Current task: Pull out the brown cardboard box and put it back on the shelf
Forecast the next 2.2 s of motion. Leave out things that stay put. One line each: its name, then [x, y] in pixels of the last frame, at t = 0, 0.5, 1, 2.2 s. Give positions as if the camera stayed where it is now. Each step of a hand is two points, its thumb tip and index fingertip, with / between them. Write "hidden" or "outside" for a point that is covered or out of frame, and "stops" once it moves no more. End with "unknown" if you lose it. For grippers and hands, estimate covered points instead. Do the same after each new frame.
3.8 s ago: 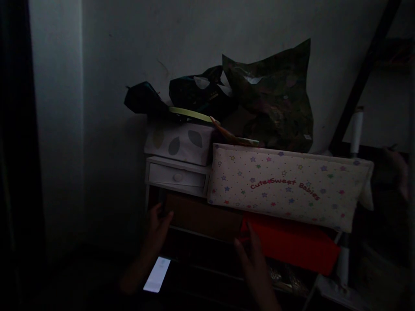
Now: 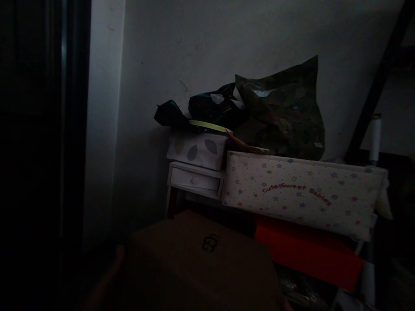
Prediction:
brown cardboard box: hidden hidden [206, 237] [204, 219]

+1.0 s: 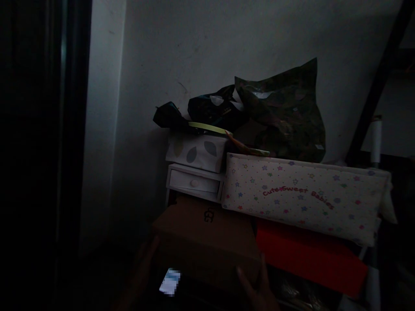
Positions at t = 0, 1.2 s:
brown cardboard box: [206, 241] [204, 223]
left hand: [157, 231]/[162, 230] [213, 281]/[210, 264]
right hand: [246, 290]/[233, 267] [291, 262]/[292, 238]

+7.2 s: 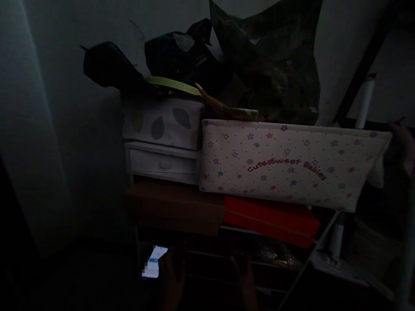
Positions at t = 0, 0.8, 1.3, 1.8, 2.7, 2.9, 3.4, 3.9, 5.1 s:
sparkly shoe: [267, 253] [267, 253] [267, 253] [267, 253] [267, 253] [267, 253] [267, 253] [256, 244] [242, 241]
left hand: [182, 259]/[177, 249] [222, 270]/[215, 248] [193, 259]/[191, 250] [189, 252]/[180, 236] [206, 253]/[204, 235] [206, 253]/[203, 235] [229, 286]/[232, 262] [244, 277]/[241, 251] [240, 276]/[240, 251]
right hand: [235, 256]/[240, 250] [223, 244]/[224, 230] [221, 255]/[221, 239] [194, 262]/[198, 239] [203, 261]/[211, 240] [210, 263]/[208, 247] [275, 261]/[273, 262] [252, 248]/[256, 241] [278, 250]/[275, 254]

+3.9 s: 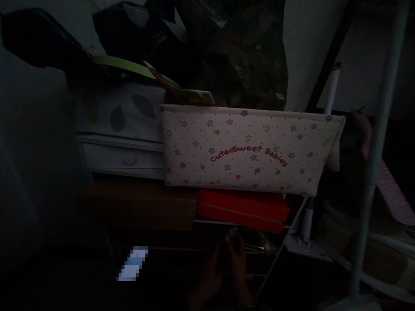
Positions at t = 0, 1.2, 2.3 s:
sparkly shoe: [232, 234] [219, 233] [219, 232]
sparkly shoe: [262, 243] [266, 241] [234, 232]
right hand: [228, 238]/[234, 231] [253, 237]/[251, 242] [227, 238]/[232, 239]

